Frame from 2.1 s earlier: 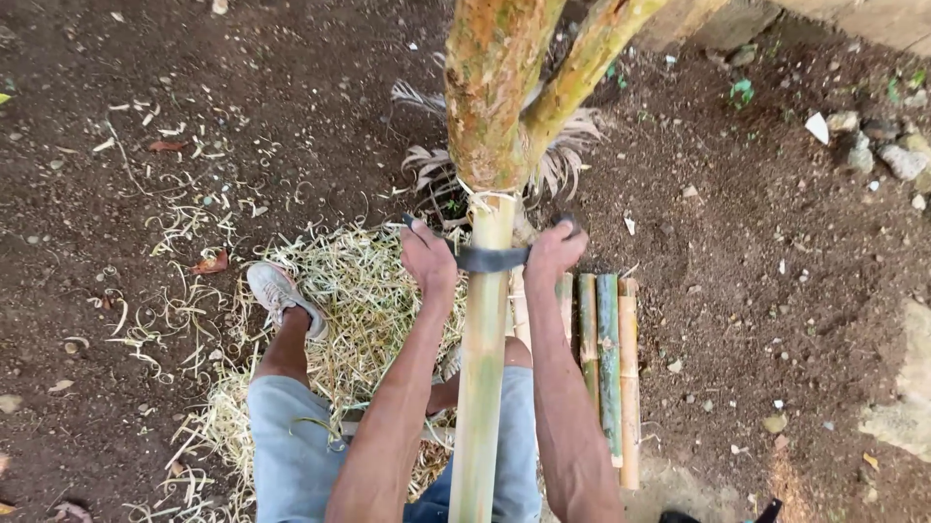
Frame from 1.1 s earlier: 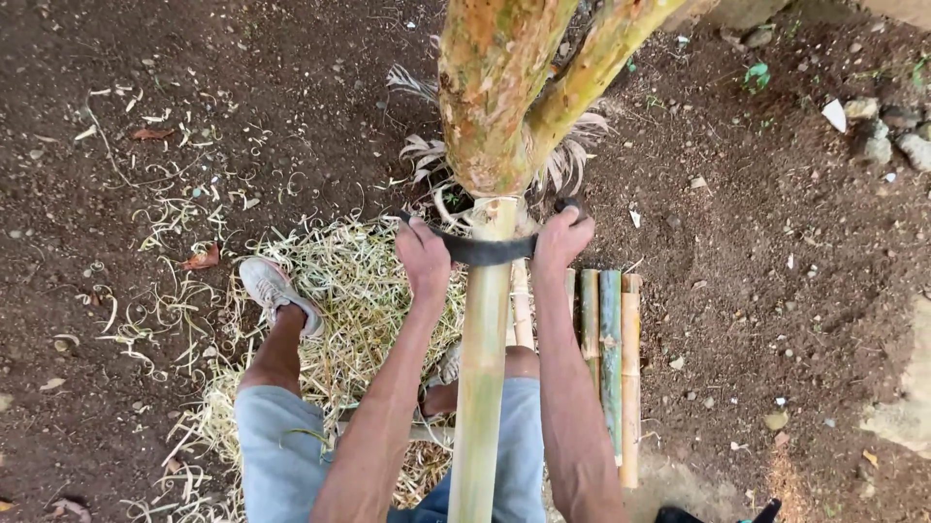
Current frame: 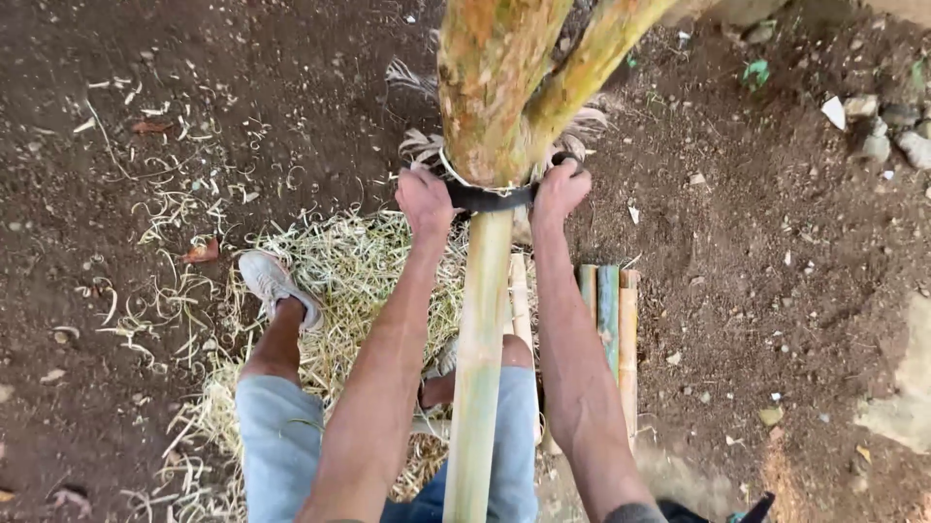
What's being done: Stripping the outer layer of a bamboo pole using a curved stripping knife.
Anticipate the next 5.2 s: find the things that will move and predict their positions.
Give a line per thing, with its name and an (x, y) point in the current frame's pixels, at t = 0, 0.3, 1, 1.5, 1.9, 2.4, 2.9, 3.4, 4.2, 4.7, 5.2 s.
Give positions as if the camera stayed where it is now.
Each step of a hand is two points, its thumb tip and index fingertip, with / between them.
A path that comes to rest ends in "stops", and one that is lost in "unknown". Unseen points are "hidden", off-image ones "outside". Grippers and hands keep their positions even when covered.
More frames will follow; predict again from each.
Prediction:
curved stripping knife: (490, 199) (485, 250) (482, 244) (488, 226) (484, 242) (486, 225) (487, 248) (485, 279) (492, 223) (486, 258) (493, 219)
pale yellow-green bamboo pole: (479, 363) (479, 363) (479, 363) (479, 363) (479, 363) (479, 363) (479, 363) (482, 389) (483, 371) stops
left hand: (423, 176)/(425, 192) (415, 221)/(428, 234) (410, 214)/(424, 228) (416, 192)/(428, 208) (411, 215)/(427, 229) (413, 185)/(424, 201) (436, 254)/(451, 274) (501, 366)/(467, 330) (417, 186)/(432, 198) (410, 231)/(424, 240) (420, 176)/(430, 196)
right hand: (572, 160)/(562, 166) (565, 202)/(563, 203) (565, 193)/(566, 198) (576, 179)/(575, 183) (569, 184)/(570, 182) (579, 175)/(577, 179) (571, 204)/(567, 206) (566, 236)/(561, 239) (576, 174)/(565, 179) (568, 206)/(566, 206) (581, 177)/(572, 179)

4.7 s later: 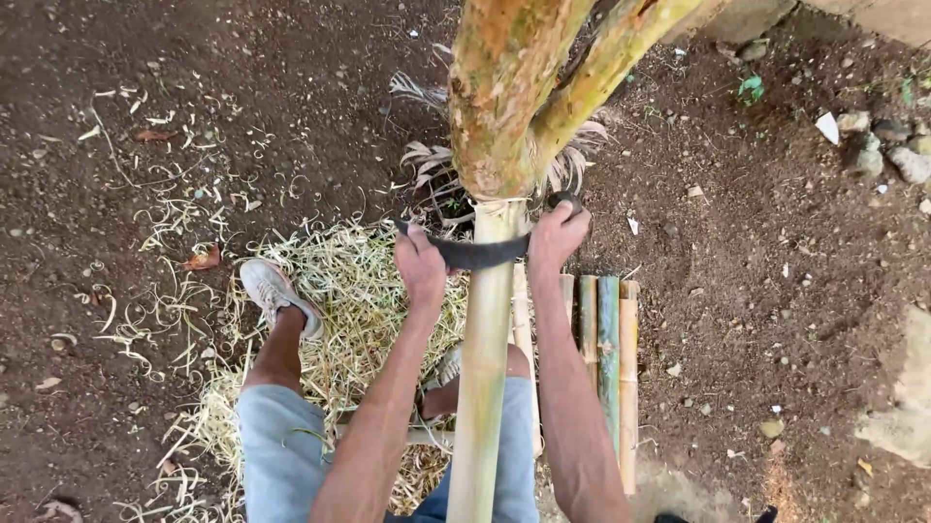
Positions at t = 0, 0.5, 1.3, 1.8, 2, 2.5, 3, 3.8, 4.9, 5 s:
curved stripping knife: (487, 254) (494, 216) (574, 401) (572, 392) (549, 358) (507, 264) (499, 222) (499, 207) (524, 346) (528, 348)
pale yellow-green bamboo pole: (484, 363) (484, 363) (488, 395) (484, 382) (484, 380) (487, 364) (487, 364) (487, 364) (476, 373) (475, 374)
left hand: (414, 227)/(427, 236) (423, 174)/(433, 194) (519, 372)/(498, 340) (519, 355)/(495, 330) (521, 351)/(501, 329) (439, 220)/(450, 233) (430, 186)/(440, 201) (432, 171)/(443, 185) (518, 353)/(496, 333) (519, 356)/(498, 334)
right hand: (567, 203)/(565, 203) (579, 175)/(571, 177) (590, 388)/(584, 387) (587, 382)/(582, 376) (595, 342)/(588, 338) (595, 225)/(588, 221) (587, 179)/(580, 180) (579, 165)/(572, 165) (594, 348)/(581, 343) (590, 354)/(580, 347)

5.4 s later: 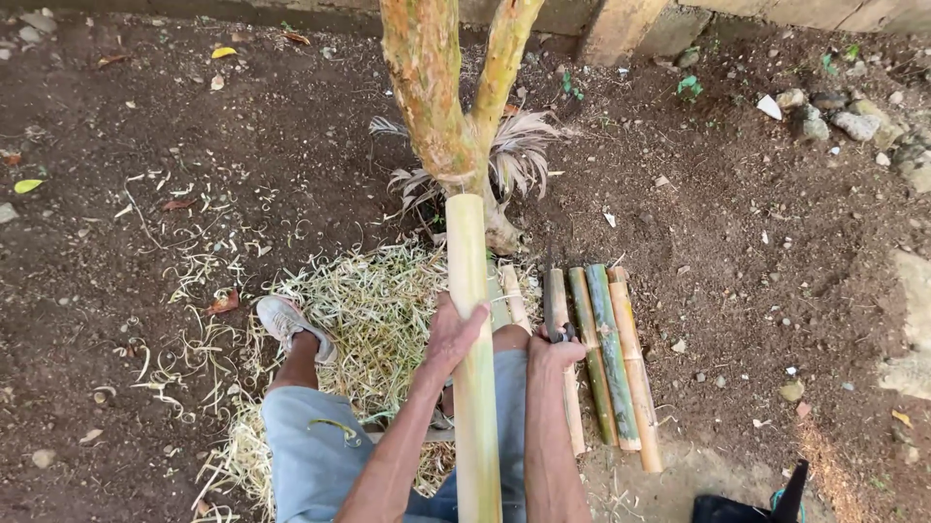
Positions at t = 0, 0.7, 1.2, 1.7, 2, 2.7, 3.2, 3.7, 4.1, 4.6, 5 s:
curved stripping knife: (550, 312) (552, 322) (511, 323) (532, 320) (591, 360) outside outside (571, 453) (565, 480) (566, 477) (617, 382)
pale yellow-green bamboo pole: (473, 360) (470, 350) (447, 336) (443, 338) (469, 335) (550, 381) (542, 358) (546, 323) (543, 337) (542, 308) (542, 308)
left hand: (484, 306)/(467, 300) (484, 303)/(472, 283) (446, 322)/(458, 272) (463, 364)/(463, 338) (491, 388)/(482, 349) (574, 384)/(537, 358) (563, 381)/(532, 359) (573, 396)/(563, 387) (527, 386)/(521, 360) (523, 381)/(514, 362) (523, 375)/(516, 355)
right hand: (575, 334)/(571, 328) (574, 341)/(573, 331) (563, 334)/(560, 327) (581, 343)/(576, 330) (670, 375)/(664, 373) (614, 446)/(605, 457) (574, 456)/(576, 470) (581, 385)/(576, 398) (586, 425)/(575, 429) (580, 420)/(576, 433) (607, 381)/(616, 390)

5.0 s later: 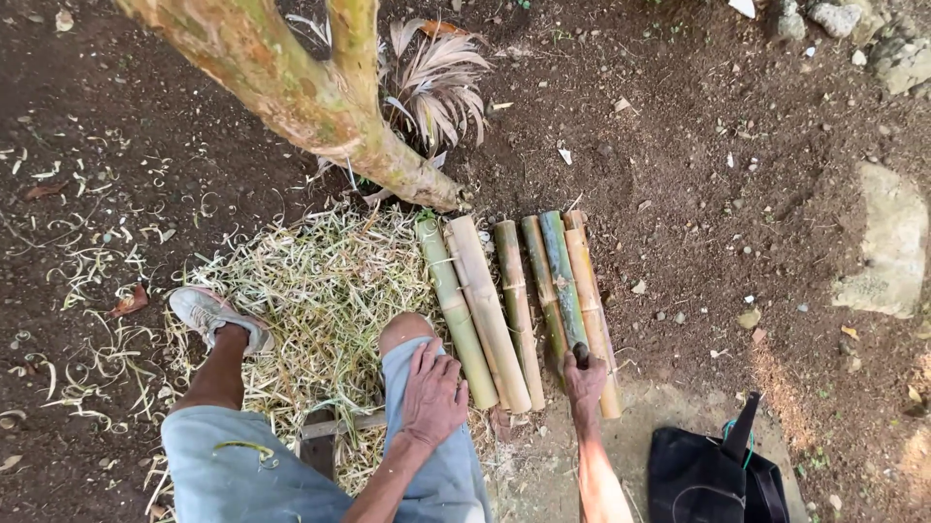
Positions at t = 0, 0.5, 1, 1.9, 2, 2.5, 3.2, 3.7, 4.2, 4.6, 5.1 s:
curved stripping knife: (579, 353) (536, 328) (552, 275) (536, 222) (529, 226) (547, 236) (556, 436) (553, 438) (564, 460) (670, 413) (637, 446)
tan bamboo pole with green stripe: (519, 312) (519, 312) (519, 312) (519, 312) (519, 312) (526, 305) (527, 354) (528, 360) (525, 372) (508, 377) (535, 385)
left hand: (464, 386)/(455, 363) (467, 379)/(458, 362) (465, 371)/(455, 356) (470, 368)/(458, 362) (468, 366)/(456, 360) (468, 350)/(458, 337) (513, 366)/(508, 312) (517, 374)/(516, 324) (519, 383)/(508, 333) (509, 367)/(488, 343) (496, 370)/(469, 284)
right hand: (569, 353)/(578, 361) (541, 340)/(535, 334) (553, 306)/(546, 313) (529, 229)/(539, 228) (531, 253)/(542, 249) (555, 275)/(563, 276) (564, 488)/(565, 476) (553, 500)/(560, 497) (555, 495)/(568, 503) (611, 461)/(604, 478) (613, 446)/(599, 450)

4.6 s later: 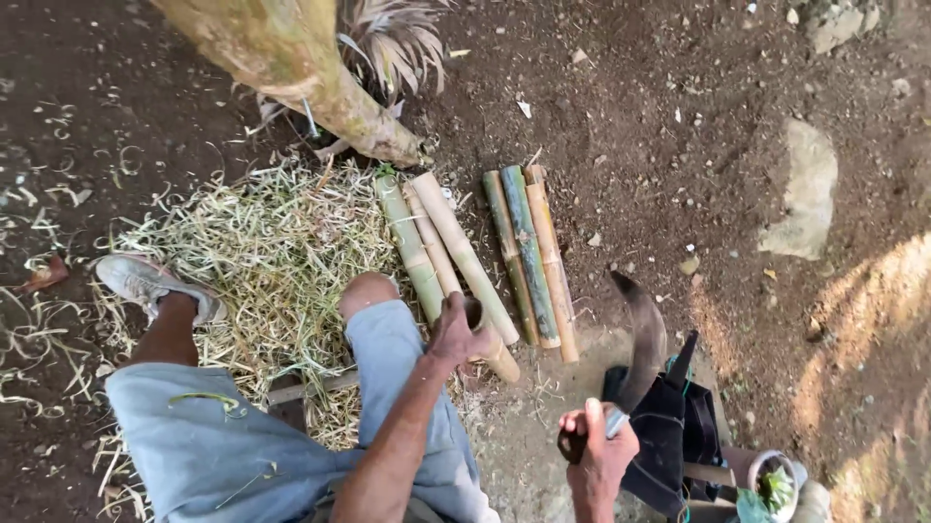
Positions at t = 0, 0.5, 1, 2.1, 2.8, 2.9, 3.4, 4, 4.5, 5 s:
curved stripping knife: (644, 356) (605, 391) (585, 335) (643, 316) (620, 351) (614, 340) (542, 307) (447, 291) (381, 243) (372, 215)
tan bamboo pole with green stripe: (484, 337) (525, 339) (464, 379) (483, 365) (440, 365) (431, 356) (386, 337) stops
left hand: (486, 326)/(464, 304) (491, 324)/(459, 239) (181, 388)/(178, 292) (339, 319)/(348, 285) (427, 363)/(413, 322) (412, 347)/(408, 305) (373, 329)/(365, 286) (369, 347)/(369, 316) (309, 233)/(301, 206) (340, 219)/(329, 210)
right hand: (591, 405)/(585, 421) (583, 393)/(571, 399) (628, 325)/(610, 316) (652, 346)/(620, 356) (594, 380)/(570, 393) (588, 373)/(564, 386) (520, 373)/(511, 354) (462, 339)/(452, 343) (409, 266)/(409, 287) (388, 228)/(401, 197)

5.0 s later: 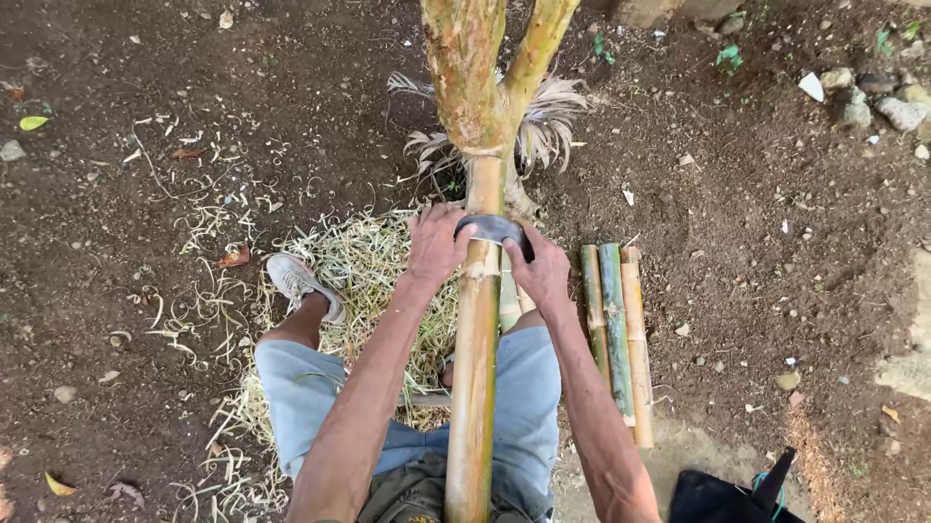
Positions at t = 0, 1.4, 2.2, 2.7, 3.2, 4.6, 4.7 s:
curved stripping knife: (496, 230) (499, 226) (502, 213) (497, 251) (493, 220) (497, 284) (496, 279)
left hand: (473, 228)/(465, 220) (479, 224)/(464, 224) (477, 215)/(461, 217) (478, 252)/(456, 259) (475, 222)/(453, 216) (475, 285)/(458, 280) (477, 279)/(457, 280)
right hand: (507, 241)/(521, 221) (501, 238)/(518, 217) (510, 224)/(531, 216) (507, 264)/(528, 266) (499, 232)/(524, 230) (506, 298)/(528, 282) (507, 293)/(527, 274)

